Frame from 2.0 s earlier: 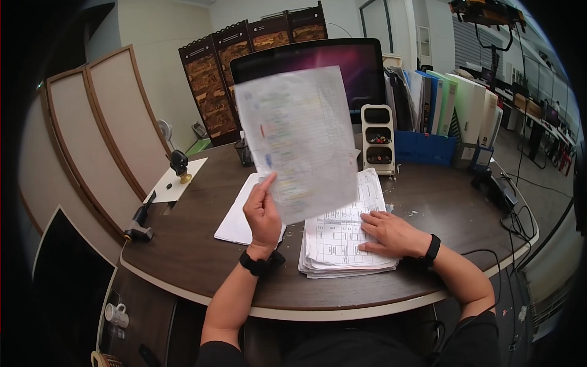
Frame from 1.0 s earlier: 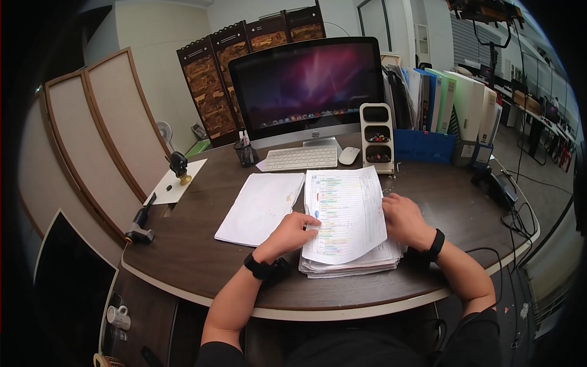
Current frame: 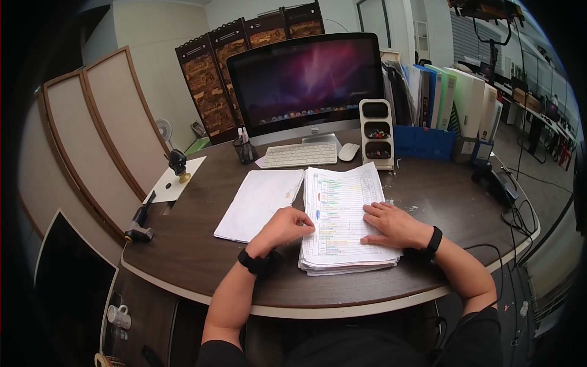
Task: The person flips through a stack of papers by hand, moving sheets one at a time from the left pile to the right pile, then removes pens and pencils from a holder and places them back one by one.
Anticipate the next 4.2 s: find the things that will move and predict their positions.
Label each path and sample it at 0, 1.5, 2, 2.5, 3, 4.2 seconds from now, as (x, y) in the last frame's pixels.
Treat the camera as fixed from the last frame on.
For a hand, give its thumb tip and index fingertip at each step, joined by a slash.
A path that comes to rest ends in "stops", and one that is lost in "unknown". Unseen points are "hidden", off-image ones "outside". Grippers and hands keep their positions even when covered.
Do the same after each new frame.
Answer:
sheet with blue diagrams and pink scribbles: (260, 203) (303, 165) (344, 214) (341, 213) (346, 215) (347, 216)
left hand: (311, 229)/(309, 226) (271, 185)/(260, 166) (316, 227)/(320, 221) (316, 228)/(320, 217) (317, 228)/(319, 218) (289, 218)/(276, 219)
right hand: (363, 242)/(369, 218) (364, 242)/(370, 219) (373, 237)/(362, 221) (376, 214)/(377, 193) (365, 228)/(368, 206) (362, 246)/(368, 221)

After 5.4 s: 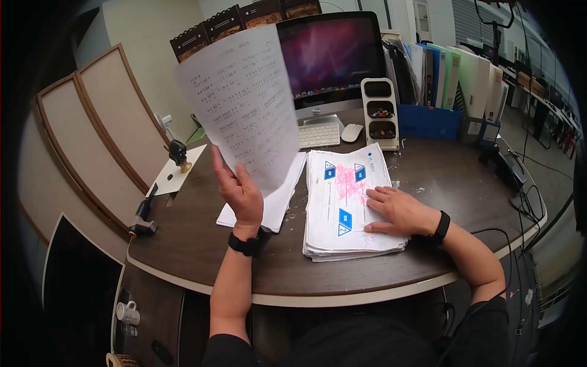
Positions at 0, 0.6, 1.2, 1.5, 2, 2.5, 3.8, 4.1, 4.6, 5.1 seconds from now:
sheet with rows of handwritten numbers: (246, 110) (352, 191) (353, 196) (354, 195) (352, 198) (352, 203) (352, 203) (352, 203) (352, 203) hidden
sheet with circular drawing: (278, 202) (278, 202) (278, 202) (278, 202) (278, 202) (278, 202) (269, 179) (271, 181) (305, 130) (351, 198)
left hand: (241, 163)/(222, 145) (313, 211)/(318, 199) (311, 214)/(321, 201) (312, 214)/(320, 202) (314, 214)/(315, 202) (286, 207)/(272, 204) (272, 190)/(265, 194) (267, 187)/(263, 188) (279, 172)/(279, 155) (318, 213)/(316, 203)
right hand: (368, 230)/(373, 202) (371, 227)/(363, 208) (394, 193)/(392, 177) (385, 192)/(385, 176) (370, 226)/(372, 202) (369, 227)/(372, 202) (369, 227)/(371, 202) (369, 227)/(372, 202) (370, 227)/(372, 203) (377, 221)/(365, 206)

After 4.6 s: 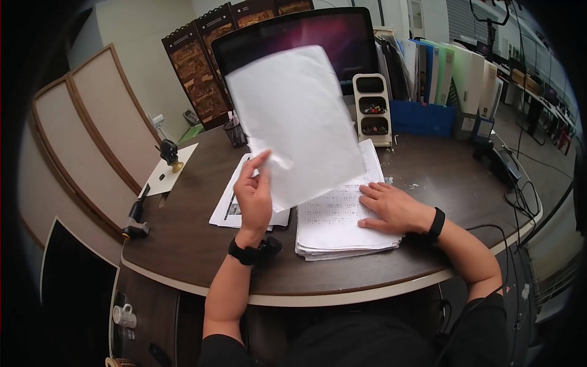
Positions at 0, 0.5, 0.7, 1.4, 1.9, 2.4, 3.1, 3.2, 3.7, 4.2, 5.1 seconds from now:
sheet with circular drawing: (295, 127) (343, 196) (343, 195) (341, 198) (341, 198) (341, 198) (341, 198) (341, 198) hidden hidden hidden
sheet with printed photos and handwritten columns: (229, 200) (229, 200) (229, 200) (229, 200) (229, 200) (280, 147) (356, 182) (353, 184) (348, 194) stops
left hand: (269, 170)/(269, 153) (310, 211)/(308, 201) (309, 212)/(308, 203) (296, 193)/(295, 190) (289, 205)/(280, 204) (255, 172)/(256, 169) (312, 197)/(311, 187) (315, 199)/(314, 192) (312, 208)/(313, 206) stops
right hand: (363, 224)/(365, 200) (371, 219)/(358, 204) (377, 207)/(367, 190) (364, 221)/(366, 199) (364, 221)/(367, 201) (365, 220)/(370, 202) (369, 217)/(363, 202) (370, 216)/(361, 202) (372, 215)/(358, 202) (389, 182)/(385, 176) (361, 229)/(360, 201)

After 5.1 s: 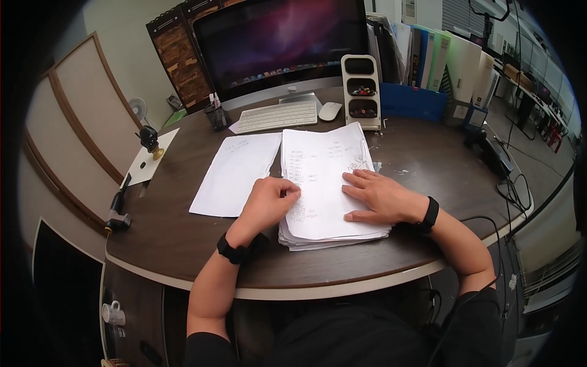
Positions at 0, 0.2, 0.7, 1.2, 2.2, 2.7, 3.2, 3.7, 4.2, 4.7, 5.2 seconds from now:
sheet with highlighted text and red writing: (234, 172) (234, 172) (234, 172) (234, 172) (237, 165) (246, 160) (255, 125) (329, 184) stops
left hand: (294, 194)/(293, 190) (263, 169)/(258, 165) (261, 190)/(251, 192) (262, 185)/(253, 188) (250, 180)/(247, 183) (230, 170)/(231, 161) (232, 150)/(227, 126) (295, 198)/(296, 197) stops

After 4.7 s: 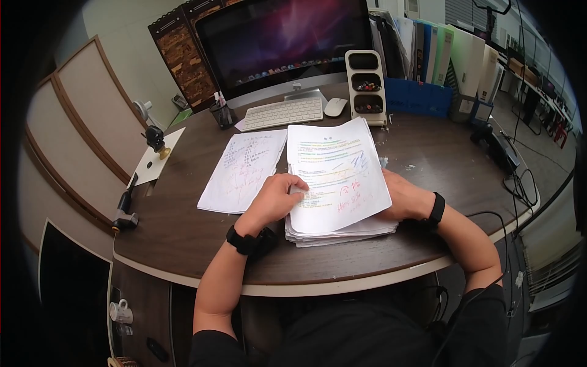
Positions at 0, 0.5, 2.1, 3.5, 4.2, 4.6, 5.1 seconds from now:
sheet with handwritten notes and sketch: (242, 169) (242, 169) (242, 169) (210, 100) (337, 174) stops
left hand: (300, 196)/(304, 191) (300, 197)/(304, 190) (263, 188)/(257, 188) (216, 146)/(202, 121) (302, 195)/(306, 184) (299, 198)/(307, 186) (298, 199)/(305, 187)
right hand: (360, 204)/(344, 185) (385, 158)/(377, 147) (358, 204)/(361, 183) (358, 204)/(362, 183) (365, 200)/(352, 184) (370, 194)/(360, 177) (360, 195)/(362, 172)

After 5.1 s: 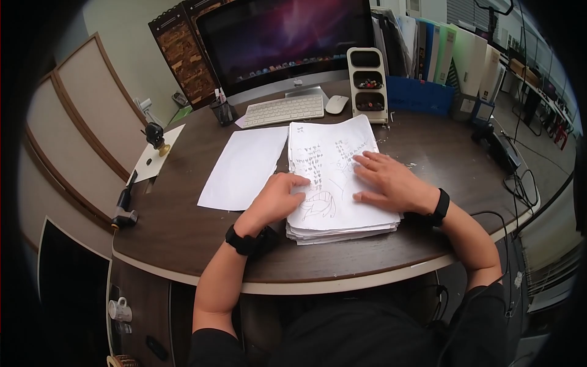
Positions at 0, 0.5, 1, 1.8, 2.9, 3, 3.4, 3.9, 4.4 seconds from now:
left hand: (299, 196)/(306, 184) (291, 182)/(289, 182) (266, 185)/(257, 187) (260, 181)/(260, 183) (258, 187)/(260, 184) stops

